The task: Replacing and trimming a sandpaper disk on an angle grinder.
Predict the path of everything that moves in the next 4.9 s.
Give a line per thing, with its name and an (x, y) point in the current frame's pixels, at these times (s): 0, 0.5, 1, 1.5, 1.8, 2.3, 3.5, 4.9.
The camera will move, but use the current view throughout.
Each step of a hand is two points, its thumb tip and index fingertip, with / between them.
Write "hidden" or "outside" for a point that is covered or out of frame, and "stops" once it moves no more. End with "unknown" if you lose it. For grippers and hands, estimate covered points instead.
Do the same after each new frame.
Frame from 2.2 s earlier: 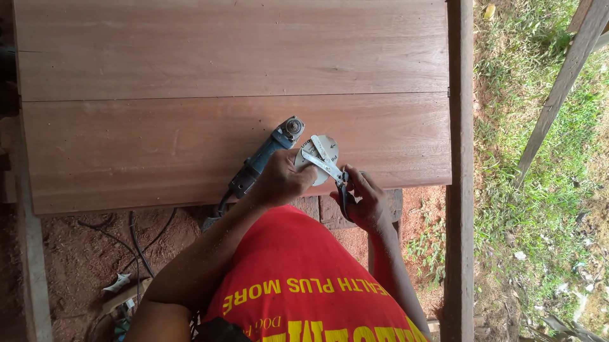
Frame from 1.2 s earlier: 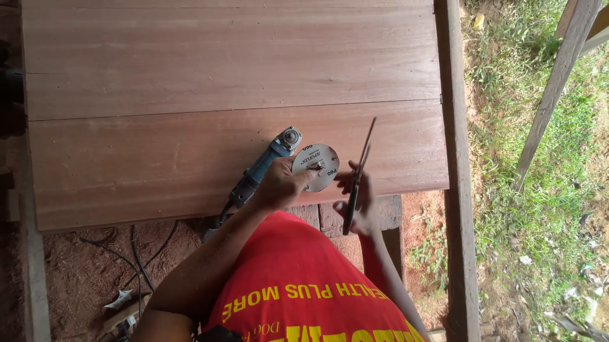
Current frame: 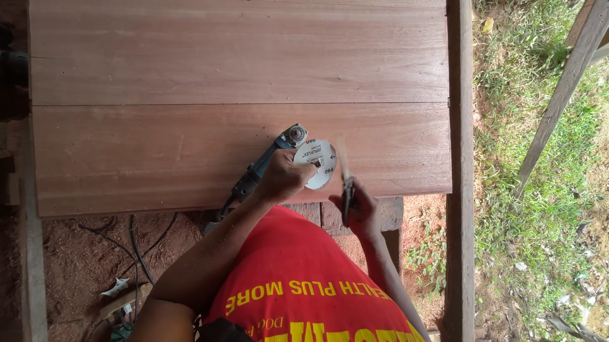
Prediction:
black-handled scissors: (346, 182) (368, 160) (349, 174) (342, 179) (343, 182) (396, 182) (403, 187) (403, 187)
left hand: (311, 168)/(317, 172) (319, 182)/(328, 177) (315, 165)/(321, 168) (313, 168)/(320, 170) (315, 171)/(321, 176) (309, 167)/(316, 170) (313, 171)/(319, 167) (321, 179)/(320, 173)
right hand: (332, 199)/(347, 176) (338, 180)/(353, 152) (336, 199)/(358, 162) (334, 198)/(351, 168) (336, 195)/(349, 175) (383, 186)/(400, 184) (327, 179)/(334, 151) (328, 172)/(327, 156)

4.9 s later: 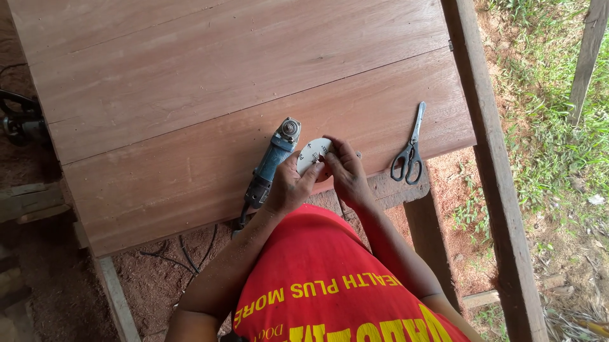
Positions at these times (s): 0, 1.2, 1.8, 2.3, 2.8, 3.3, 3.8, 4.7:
left hand: (321, 166)/(320, 159) (314, 160)/(319, 148) (316, 165)/(326, 157) (321, 163)/(322, 153) (318, 160)/(318, 147) (312, 157)/(318, 157) (307, 154)/(318, 153) (314, 156)/(322, 152)
right hand: (329, 155)/(324, 138) (325, 156)/(330, 133) (326, 158)/(329, 135) (321, 171)/(327, 135) (321, 171)/(329, 135) (328, 159)/(327, 137) (333, 154)/(328, 147) (337, 144)/(331, 140)

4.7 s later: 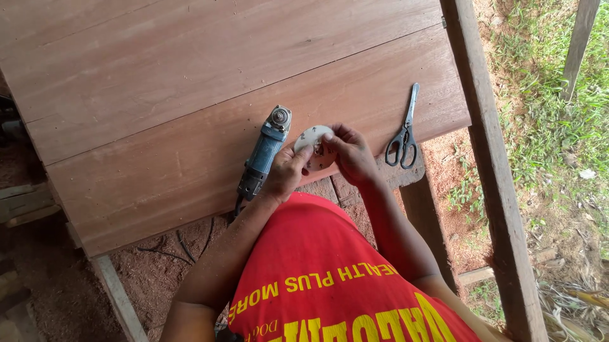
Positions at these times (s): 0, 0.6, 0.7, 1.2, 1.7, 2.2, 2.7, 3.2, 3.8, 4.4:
sandpaper disc, maroon with white printed back: (316, 147) (380, 152) (384, 156) (368, 148) (318, 145) (314, 150) (313, 152) (313, 150) (316, 161) (331, 156)
worn brown backing disc: hidden hidden hidden (315, 154) (315, 154) hidden hidden hidden (316, 159) (331, 158)
left hand: (307, 147)/(316, 143) (308, 165)/(330, 137) (310, 158)/(331, 136) (311, 168)/(317, 127) (300, 159)/(291, 147) (306, 153)/(300, 140) (307, 152)/(301, 144) (309, 151)/(303, 149) (312, 163)/(305, 149) (315, 158)/(321, 148)
right hand: (330, 134)/(324, 129) (393, 150)/(394, 146) (397, 155)/(398, 151) (372, 151)/(374, 147) (333, 152)/(339, 138) (325, 156)/(328, 145) (320, 157)/(327, 148) (318, 157)/(328, 147) (325, 169)/(332, 152) (350, 161)/(346, 159)

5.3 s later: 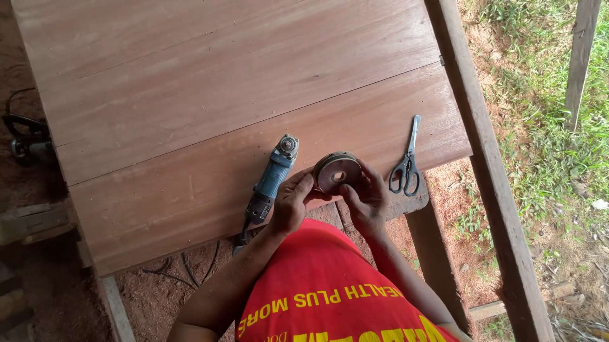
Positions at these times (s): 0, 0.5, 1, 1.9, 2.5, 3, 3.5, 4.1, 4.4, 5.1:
sandpaper disc, maroon with white printed back: (338, 171) (336, 172) (334, 172) (331, 182) (307, 185) (307, 184) (305, 174) stops
worn brown backing disc: (338, 175) (336, 176) (334, 176) hidden hidden hidden (305, 184) hidden hidden hidden
left hand: (312, 179)/(324, 167) (310, 180)/(326, 170) (308, 179)/(323, 170) (315, 191)/(316, 185) (302, 185)/(302, 182) (299, 179)/(305, 180) (302, 176)/(299, 174) stops
right hand: (344, 187)/(359, 161) (345, 188)/(357, 161) (344, 187)/(355, 160) (369, 172)/(335, 174) (314, 186)/(309, 180) (317, 171)/(310, 175) (317, 175)/(315, 164) (314, 172)/(314, 159) (317, 175)/(317, 151) (321, 174)/(319, 159)

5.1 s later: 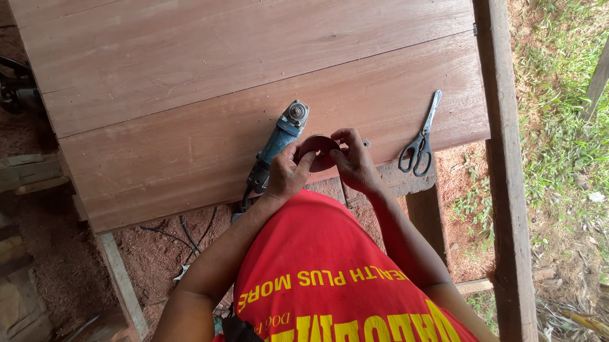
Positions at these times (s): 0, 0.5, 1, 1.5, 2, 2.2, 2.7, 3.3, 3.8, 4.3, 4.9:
sandpaper disc, maroon with white printed back: (318, 153) (318, 153) (298, 123) (300, 118) (304, 115) (304, 116) (304, 114) (297, 112) (303, 111) (299, 112) (306, 114)
small metal lock nut: (366, 143) (366, 143) (366, 143) (366, 143) (366, 143) (366, 143) (366, 143) (336, 131) (306, 118) (297, 116) (310, 106)
left hand: (314, 152)/(310, 146) (310, 152)/(312, 146) (292, 122)/(291, 121) (294, 114)/(293, 109) (298, 113)/(294, 108) (297, 115)/(293, 113) (297, 112)/(294, 110) (293, 110)/(290, 108) (298, 111)/(294, 107) (292, 111)/(295, 110) (295, 117)/(298, 111)
right hand: (333, 153)/(333, 136) (330, 151)/(337, 131) (308, 122)/(310, 113) (306, 121)/(312, 119) (312, 115)/(312, 112) (312, 111)/(312, 111) (312, 110)/(312, 108) (355, 138)/(360, 122) (310, 124)/(308, 107) (299, 119)/(295, 105) (316, 111)/(315, 100)

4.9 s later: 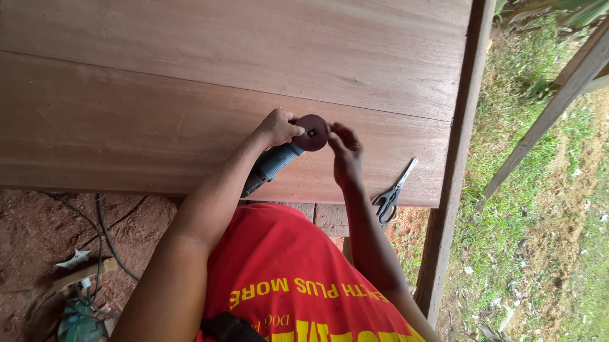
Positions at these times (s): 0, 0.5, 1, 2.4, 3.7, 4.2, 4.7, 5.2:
sandpaper disc, maroon with white printed back: (311, 133) (309, 132) (309, 132) (310, 132) (307, 162) stops
small metal lock nut: (329, 128) (342, 127) (310, 134) (311, 134) (310, 166) (308, 166) (305, 166) hidden
blue angle grinder: (274, 161) (274, 161) (274, 161) (274, 161) (274, 169) (268, 170) (262, 174) (261, 171)
left hand: (302, 132)/(303, 127) (300, 132)/(300, 124) (300, 132)/(301, 126) (301, 140)/(297, 122) (298, 167)/(292, 143) (293, 167)/(292, 141) (294, 170)/(293, 146) (291, 167)/(290, 142)
right hand: (331, 134)/(333, 125) (353, 130)/(342, 126) (316, 134)/(314, 127) (311, 132)/(317, 123) (310, 163)/(314, 156) (312, 161)/(322, 140) (304, 165)/(306, 161) (313, 161)/(321, 139)

